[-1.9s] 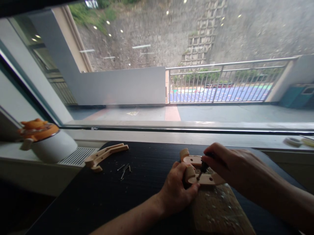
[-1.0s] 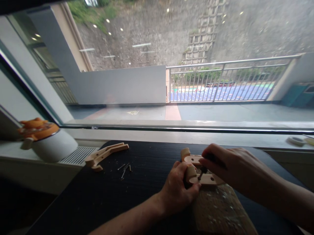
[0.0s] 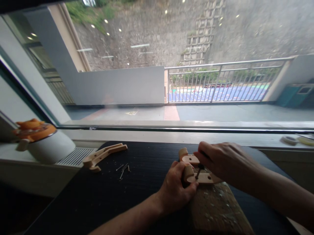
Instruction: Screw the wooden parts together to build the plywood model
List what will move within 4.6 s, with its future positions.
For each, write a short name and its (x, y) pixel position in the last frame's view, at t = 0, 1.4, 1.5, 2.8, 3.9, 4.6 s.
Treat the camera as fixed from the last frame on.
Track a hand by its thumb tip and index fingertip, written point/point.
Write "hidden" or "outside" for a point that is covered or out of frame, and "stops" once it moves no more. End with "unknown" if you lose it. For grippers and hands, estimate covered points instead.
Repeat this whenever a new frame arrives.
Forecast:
black-handled screwdriver: (201, 166) (203, 169) (203, 169) (202, 169) (207, 163) (200, 166)
right hand: (198, 153)/(208, 159) (207, 165)/(205, 169) (206, 164)/(207, 169) (201, 159)/(210, 164) (201, 164)/(199, 156) (197, 156)/(205, 162)

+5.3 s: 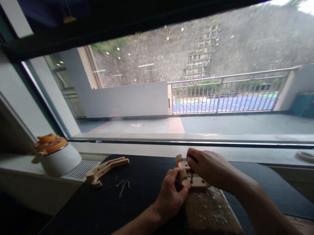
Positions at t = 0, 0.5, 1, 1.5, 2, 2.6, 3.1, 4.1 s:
black-handled screwdriver: (192, 170) (193, 169) (192, 164) stops
left hand: (187, 186)/(185, 171) (195, 179)/(193, 176) (196, 176)/(192, 178) (198, 171)/(195, 176) (197, 172)/(193, 178) (197, 174)/(195, 180) (196, 174)/(193, 179) (197, 172)/(193, 179)
right hand: (191, 156)/(193, 162) (192, 156)/(196, 166) (193, 155)/(190, 159) (191, 152)/(195, 157) (195, 156)/(189, 158) (193, 157)/(188, 158) (190, 156)/(193, 160) (190, 158)/(192, 160)

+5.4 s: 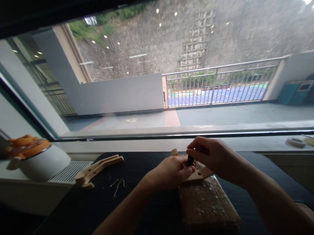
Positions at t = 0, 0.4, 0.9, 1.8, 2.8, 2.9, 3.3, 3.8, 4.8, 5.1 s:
right hand: (188, 151)/(190, 155) (188, 152)/(184, 150) (188, 152)/(191, 154) (189, 152)/(194, 155) (188, 154)/(190, 155) (190, 155)/(188, 156) (188, 152)/(193, 155) (191, 153)/(185, 153) (187, 154)/(187, 157) (185, 155)/(192, 157)

